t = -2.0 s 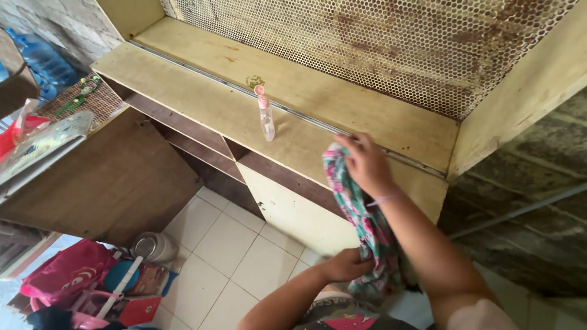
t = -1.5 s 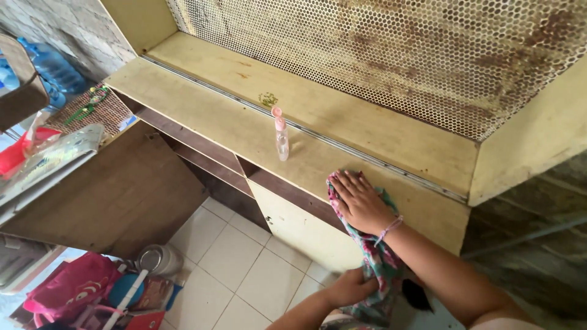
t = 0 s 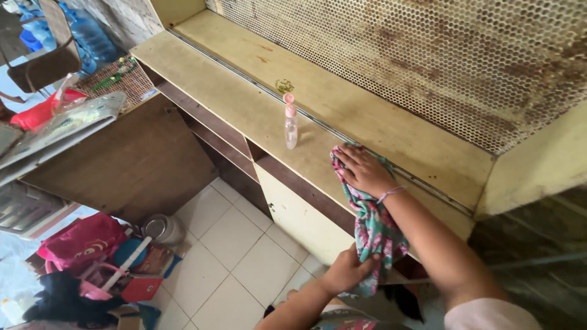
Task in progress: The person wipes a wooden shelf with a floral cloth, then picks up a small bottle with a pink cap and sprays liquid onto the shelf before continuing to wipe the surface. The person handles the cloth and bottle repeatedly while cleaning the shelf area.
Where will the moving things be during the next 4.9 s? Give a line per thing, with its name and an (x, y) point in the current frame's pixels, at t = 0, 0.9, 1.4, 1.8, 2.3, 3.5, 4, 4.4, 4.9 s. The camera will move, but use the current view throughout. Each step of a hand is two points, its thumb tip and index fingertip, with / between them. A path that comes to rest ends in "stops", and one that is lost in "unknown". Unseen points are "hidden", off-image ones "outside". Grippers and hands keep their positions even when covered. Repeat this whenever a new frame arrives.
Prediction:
teal and pink floral cloth: (371, 220) (434, 265) (442, 288) (409, 285) (383, 276) (341, 213) (358, 227) (340, 204) (313, 185)
small clear bottle with pink cap: (291, 126) (291, 126) (291, 126) (291, 126) (291, 126) (291, 126) (282, 130) (259, 197) (278, 221)
left hand: (377, 258)/(369, 255) (426, 299)/(417, 288) (422, 315)/(412, 303) (395, 285)/(401, 279) (372, 263)/(379, 258) (303, 156)/(280, 139) (292, 141)/(279, 133) (271, 205)/(262, 193) (290, 224)/(281, 221)
right hand: (340, 171)/(332, 151) (409, 215)/(402, 191) (439, 235)/(441, 210) (425, 259)/(433, 233) (381, 236)/(375, 212) (315, 164)/(311, 146) (342, 192)/(342, 168) (305, 156)/(301, 133) (275, 137)/(267, 117)

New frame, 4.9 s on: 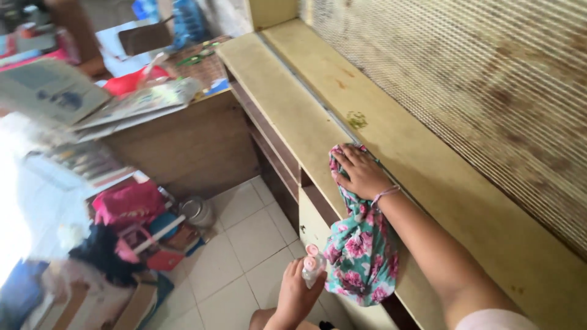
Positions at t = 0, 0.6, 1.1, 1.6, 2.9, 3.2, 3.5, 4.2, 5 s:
teal and pink floral cloth: (360, 240) (351, 215) (359, 218) (363, 204) (360, 192) (350, 192) (357, 209) (414, 263) (407, 250)
small clear bottle with pink cap: (312, 269) (329, 262) (343, 254) (384, 287) hidden (387, 323) (344, 306) outside (295, 301)
left hand: (323, 275)/(314, 267) (346, 277)/(337, 260) (352, 257)/(352, 250) (396, 299)/(400, 286) unknown
right hand: (333, 175)/(331, 151) (320, 157)/(319, 134) (321, 162)/(319, 138) (312, 157)/(315, 134) (315, 150)/(319, 135) (315, 146)/(316, 132) (318, 155)/(318, 138) (369, 223)/(357, 197) (361, 212)/(348, 188)

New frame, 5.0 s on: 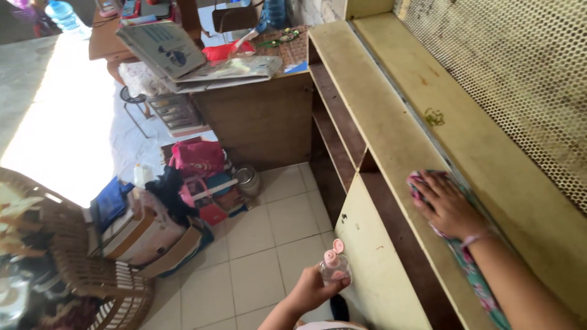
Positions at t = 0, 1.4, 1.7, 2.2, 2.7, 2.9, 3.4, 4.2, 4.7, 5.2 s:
teal and pink floral cloth: (459, 251) (390, 135) (406, 148) (402, 154) (416, 188) (426, 205) (444, 254) (424, 231) (406, 190) (390, 156)
small clear bottle with pink cap: (334, 267) (325, 223) (321, 228) (323, 240) (322, 265) (324, 276) (338, 290) (346, 253) (333, 233) (325, 222)
left hand: (346, 281)/(334, 283) (335, 229)/(328, 229) (331, 234)/(326, 235) (334, 247)/(325, 250) (333, 274)/(324, 276) (335, 287)/(327, 285) (349, 305)/(340, 301) (357, 266)/(348, 263) (344, 242)/(338, 240) (336, 229)/(329, 224)
right hand: (416, 204)/(409, 178) (367, 99)/(362, 88) (368, 105)/(362, 96) (369, 108)/(368, 94) (387, 136)/(387, 119) (395, 152)/(396, 133) (401, 195)/(400, 169) (382, 179)/(378, 155) (363, 137)/(358, 119) (354, 103)/(349, 90)

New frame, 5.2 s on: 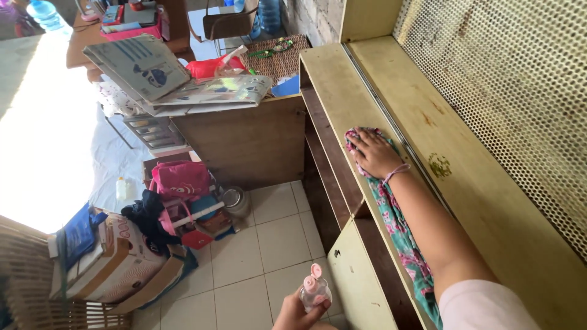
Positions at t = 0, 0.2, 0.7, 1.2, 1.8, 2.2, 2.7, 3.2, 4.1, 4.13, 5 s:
teal and pink floral cloth: (392, 215) (388, 206) (387, 204) (406, 246) outside outside outside (435, 307) (428, 276) (429, 280) outside
small clear bottle with pink cap: (316, 291) (313, 289) (310, 304) outside outside outside outside outside outside outside outside
left hand: (328, 304)/(321, 293) (326, 300)/(319, 288) (322, 314)/(315, 308) outside outside outside outside outside outside outside outside
right hand: (351, 152)/(345, 134) (350, 141)/(344, 126) (352, 141)/(349, 126) (372, 183)/(371, 162) (409, 268)/(401, 237) (425, 318)/(416, 283) (413, 293)/(405, 261) (385, 237)/(376, 210) (400, 211)/(394, 190) (401, 213)/(395, 192) (455, 328)/(451, 296)

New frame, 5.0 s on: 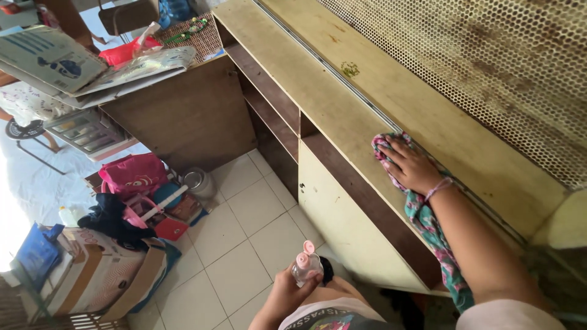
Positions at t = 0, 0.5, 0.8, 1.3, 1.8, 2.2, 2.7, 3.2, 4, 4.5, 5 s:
teal and pink floral cloth: (420, 215) (439, 246) (429, 236) (406, 195) (414, 203) (438, 226) (481, 260) (474, 244) (434, 247) (397, 210) (376, 180)
small clear bottle with pink cap: (307, 267) (313, 278) (319, 268) (336, 247) (353, 258) (374, 278) (399, 284) (399, 280) (364, 266) (333, 256) (324, 253)
left hand: (318, 277)/(311, 275) (324, 290)/(319, 271) (328, 278)/(325, 277) (349, 257)/(342, 258) (368, 270)/(360, 271) (391, 289)/(382, 288) (415, 299)/(405, 296) (412, 294)/(405, 291) (378, 275)/(371, 277) (346, 265)/(342, 269) (336, 260)/(333, 260)
right hand: (385, 165)/(377, 145) (400, 189)/(392, 168) (386, 179)/(376, 160) (363, 142)/(353, 128) (372, 151)/(362, 134) (395, 175)/(385, 156) (438, 219)/(427, 193) (450, 243)/(438, 215) (375, 193)/(364, 171) (341, 152)/(332, 133) (329, 121)/(321, 106)

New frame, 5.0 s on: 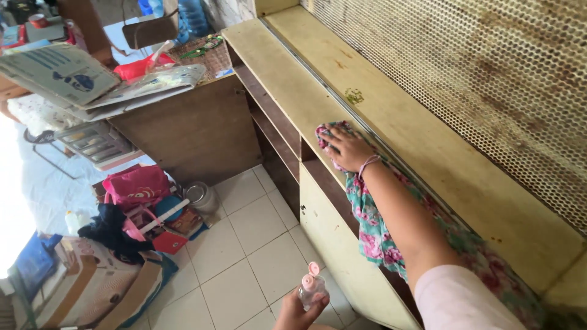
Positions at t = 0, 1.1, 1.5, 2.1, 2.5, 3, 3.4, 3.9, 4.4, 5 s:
teal and pink floral cloth: (371, 213) (419, 262) (445, 288) (469, 314) (467, 320) (469, 310) (456, 300) (437, 300) (386, 261) (401, 239)
small clear bottle with pink cap: (312, 289) (330, 311) (349, 320) (364, 256) (358, 192) (355, 165) (350, 165) (316, 221) (293, 255) (286, 263)
left hand: (324, 299)/(321, 297) (345, 323)/(336, 322) outside/(354, 329) (377, 272)/(360, 258) (371, 203)/(353, 192) (371, 180)/(346, 162) (362, 179)/(341, 165) (336, 228)/(315, 216) (308, 265)/(292, 250) (302, 275)/(287, 256)
right hand: (324, 149)/(318, 132) (373, 194)/(364, 172) (396, 224)/(386, 199) (424, 258)/(417, 232) (446, 287)/(444, 258) (443, 298)/(440, 265) (418, 280)/(414, 249) (371, 248)/(373, 215) (337, 195)/(334, 170) (398, 159)/(406, 145)

